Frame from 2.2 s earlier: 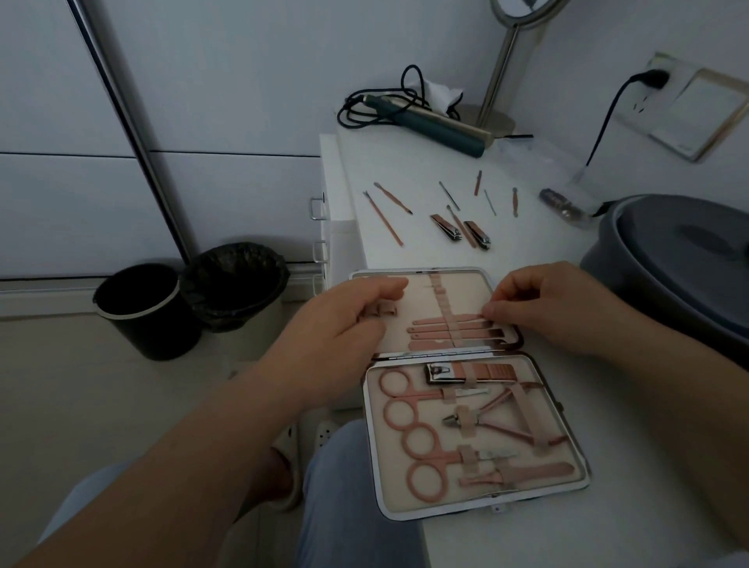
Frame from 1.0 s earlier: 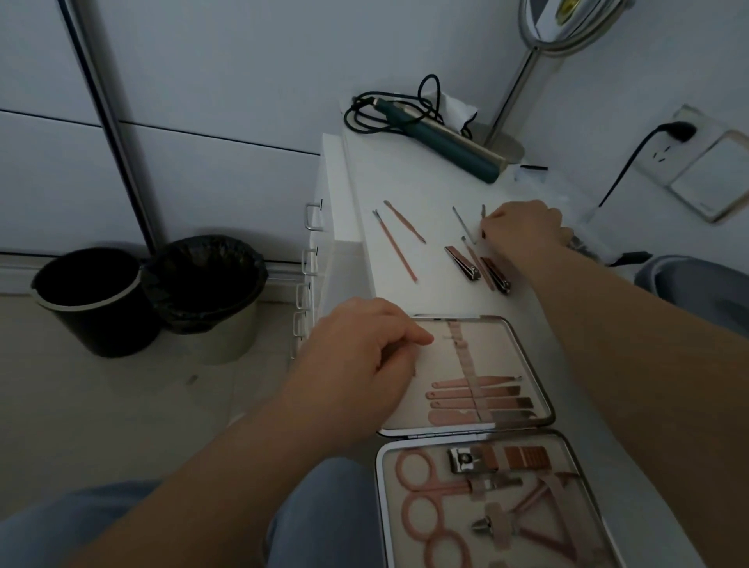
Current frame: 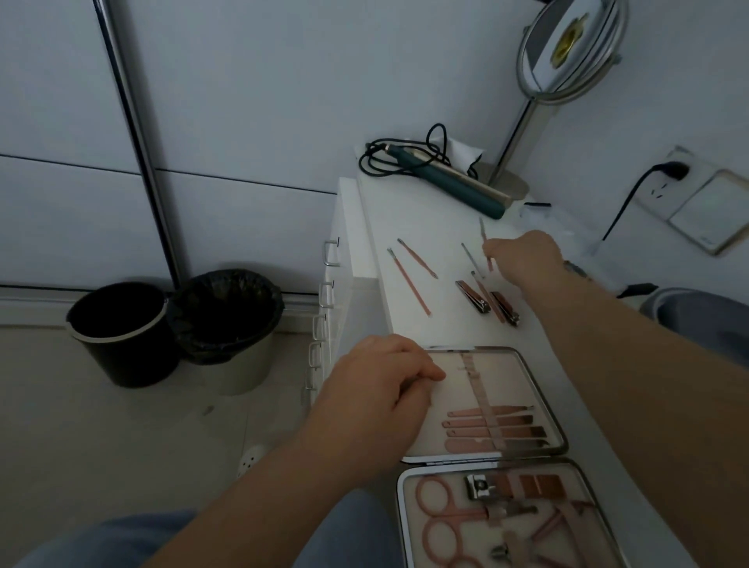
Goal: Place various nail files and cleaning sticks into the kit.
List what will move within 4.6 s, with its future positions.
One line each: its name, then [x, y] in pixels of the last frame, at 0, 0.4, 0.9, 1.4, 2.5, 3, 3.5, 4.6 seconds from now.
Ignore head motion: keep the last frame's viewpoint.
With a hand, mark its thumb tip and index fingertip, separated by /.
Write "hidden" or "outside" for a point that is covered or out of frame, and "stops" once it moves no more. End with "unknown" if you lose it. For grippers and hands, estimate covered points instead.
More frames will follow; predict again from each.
rose-gold cuticle tool: [486, 244] [509, 364] [575, 502] [533, 402] [505, 397] [505, 399] [501, 401] [480, 403]
left hand: [434, 370]/[454, 371] [498, 395]/[499, 376] [536, 513]/[529, 565] [461, 433]/[471, 409] [452, 424]/[465, 385] [449, 425]/[463, 394] [453, 430]/[463, 398] [492, 427]/[481, 383]
right hand: [486, 247]/[506, 258] [499, 363]/[506, 415] [572, 439]/[570, 459] [563, 387]/[577, 389] [532, 393]/[530, 387] [521, 387]/[529, 401] [506, 388]/[500, 382] [472, 389]/[477, 395]

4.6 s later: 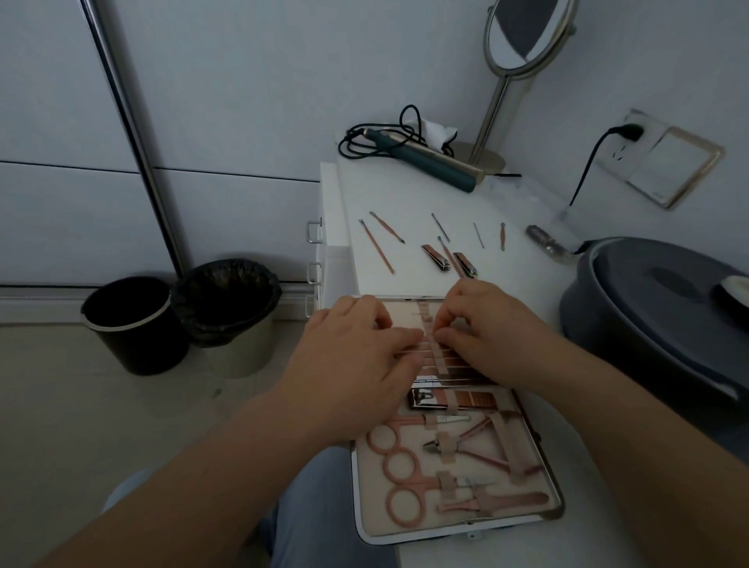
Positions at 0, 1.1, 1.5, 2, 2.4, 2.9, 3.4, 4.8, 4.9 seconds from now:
rose-gold double-ended pusher: [387, 227] [387, 227] [383, 226] [379, 227] [390, 222] [377, 284] [433, 317] [456, 328] [454, 328]
left hand: [426, 345]/[428, 319] [377, 326]/[395, 319] [376, 329]/[393, 321] [378, 332]/[395, 321] [385, 312]/[397, 303] [385, 286]/[395, 309] [415, 315]/[417, 329] [406, 335]/[405, 333] [418, 332]/[405, 334]
right hand: [424, 328]/[427, 331] [400, 227]/[397, 233] [400, 230]/[407, 234] [391, 228]/[400, 237] [399, 228]/[421, 246] [381, 305]/[381, 327] [451, 302]/[446, 310] [469, 317]/[473, 319] [469, 317]/[473, 321]

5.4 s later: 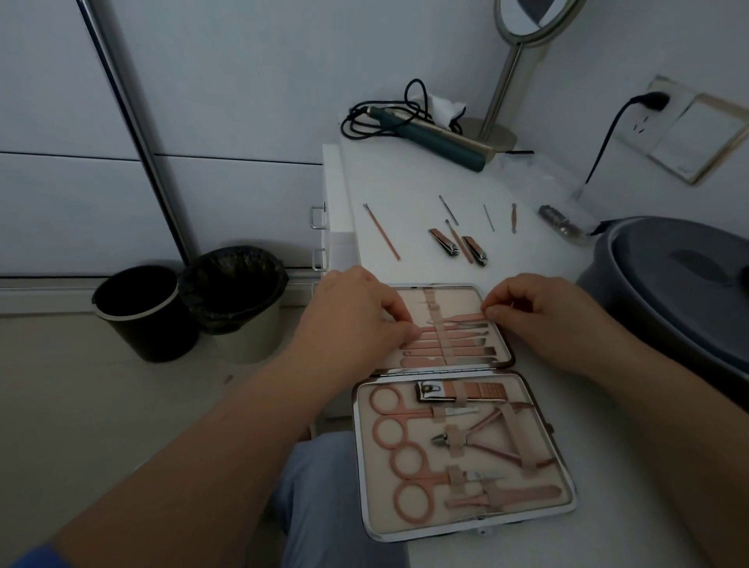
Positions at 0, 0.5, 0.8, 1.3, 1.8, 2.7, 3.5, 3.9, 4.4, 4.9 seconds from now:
rose-gold double-ended pusher: [463, 317] [454, 318] [448, 320] stops
rose-gold nail cleaning tool: [514, 218] [514, 218] [514, 218] [514, 218] [510, 217] [503, 216] [492, 237] [494, 236] [409, 254] [434, 302]
left hand: [423, 322]/[414, 323] [423, 321]/[427, 309] [429, 322]/[436, 308] [431, 323]/[430, 310] [378, 306]/[401, 298] [386, 310]/[403, 306] [394, 316]/[407, 313] [395, 314]/[406, 311] [419, 259]/[426, 283] [422, 308]/[414, 341]
right hand: [477, 306]/[476, 310] [455, 301]/[457, 316] [443, 304]/[454, 326] [444, 306]/[448, 313] [477, 205]/[471, 217] [514, 224]/[513, 237] [522, 249]/[520, 258] [501, 246]/[509, 262] [407, 296]/[403, 325] [437, 280]/[436, 278]

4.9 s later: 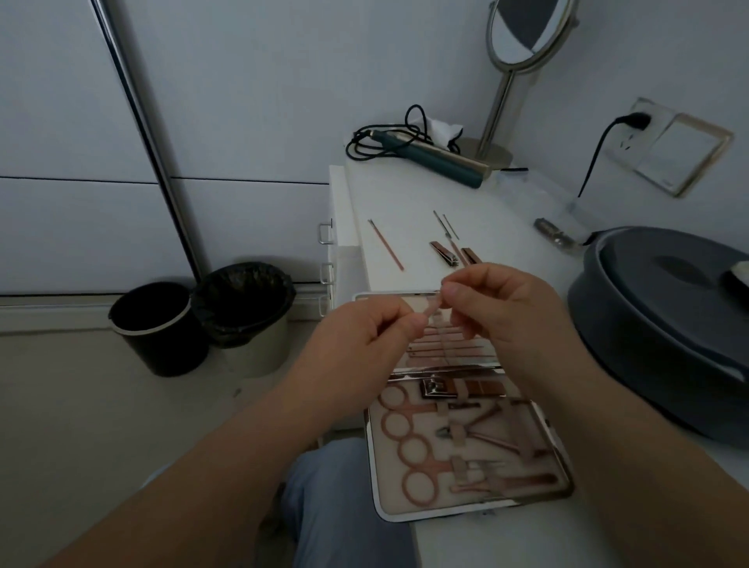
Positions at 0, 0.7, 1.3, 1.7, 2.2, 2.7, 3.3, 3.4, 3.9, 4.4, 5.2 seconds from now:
rose-gold nail cleaning tool: [434, 305] [478, 309] [460, 314] [450, 314] [437, 315] stops
long rose-gold cleaning stick: [386, 245] [386, 245] [386, 245] [386, 245] [386, 245] [386, 245] [386, 245] [385, 244] [386, 246] [366, 259] [449, 316]
left hand: [424, 310]/[417, 340] [401, 317]/[407, 311] [402, 319]/[406, 311] [403, 320]/[406, 303] [414, 319]/[422, 305] [414, 319]/[419, 306] [391, 319]/[401, 295] [390, 321]/[399, 302] [391, 320]/[399, 306] [383, 264]/[393, 265] [419, 301]/[431, 301]
right hand: [437, 285]/[435, 283] [506, 284]/[505, 278] [472, 295]/[466, 299] [458, 302]/[457, 309] [434, 304]/[432, 310] [445, 311]/[439, 314] [397, 255]/[398, 258] [383, 251]/[392, 253] [400, 252]/[411, 258] [385, 300]/[386, 313] [474, 308]/[472, 316]

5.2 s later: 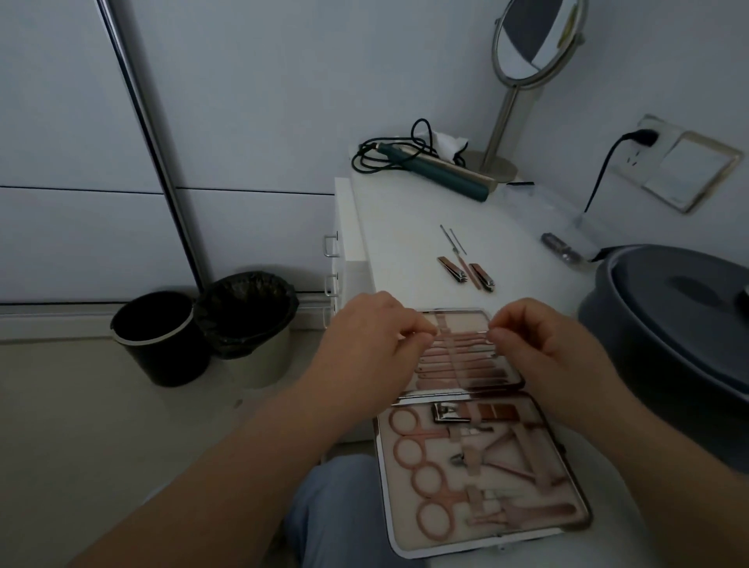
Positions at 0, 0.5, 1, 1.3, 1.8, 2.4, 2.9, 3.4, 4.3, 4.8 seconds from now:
long rose-gold cleaning stick: [460, 336] [504, 319] [501, 324] [491, 322] [462, 316] [444, 316] [432, 316] [430, 317] [441, 323] [441, 323]
rose-gold ear pick: [467, 268] [467, 268] [467, 268] [467, 268] [467, 268] [467, 268] [467, 268] [467, 268] [466, 267] [476, 289]
open manicure kit case: [468, 419] [467, 420] [442, 413] [443, 415] [445, 414] [450, 420] [451, 419] [453, 420] [460, 428] [460, 428]
left hand: [431, 323]/[443, 322] [377, 326]/[387, 307] [357, 319]/[381, 298] [360, 317]/[381, 298] [362, 316]/[384, 297] [375, 319]/[375, 288] [369, 320]/[374, 289] [370, 322]/[373, 290] [412, 339]/[418, 307] [419, 363]/[427, 333]
right hand: [486, 329]/[485, 338] [552, 318]/[551, 321] [553, 321]/[548, 312] [546, 322]/[530, 314] [506, 307]/[493, 308] [478, 302]/[478, 306] [458, 305]/[457, 302] [442, 306]/[442, 301] [471, 273]/[468, 275] [485, 293]/[488, 295]

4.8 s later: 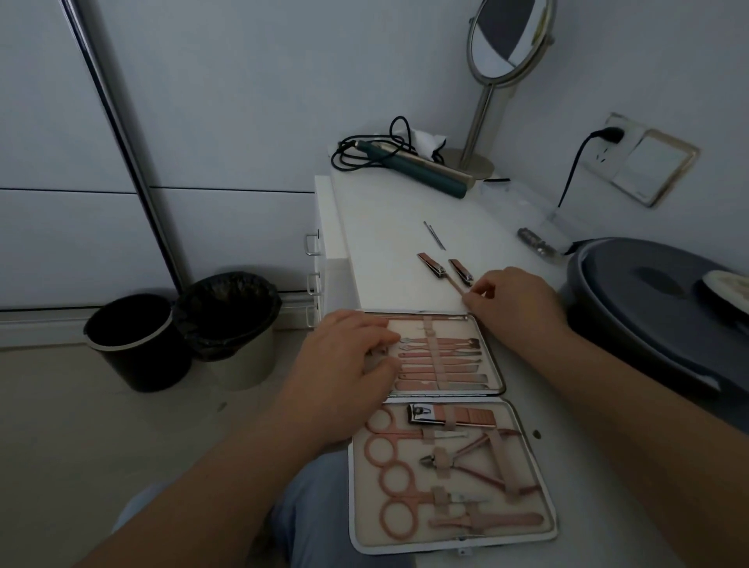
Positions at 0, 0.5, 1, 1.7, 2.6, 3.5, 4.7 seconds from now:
rose-gold ear pick: [456, 285] [468, 276] [494, 335] [467, 335] [444, 333] [428, 335] [428, 335]
thin silver metal pick: [433, 234] [433, 234] [433, 234] [433, 234] [433, 234] [431, 234] [416, 247]
left hand: [401, 357]/[408, 329] [399, 350]/[406, 325] [398, 351]/[403, 323] [397, 353]/[404, 326] [399, 354]/[405, 325] [368, 338]/[374, 326] [360, 298]/[360, 272]
right hand: [465, 288]/[468, 290] [482, 291]/[491, 310] [515, 341]/[512, 350] [491, 324]/[486, 331] [447, 324]/[443, 329] [438, 242]/[453, 248] [433, 259]/[428, 272]

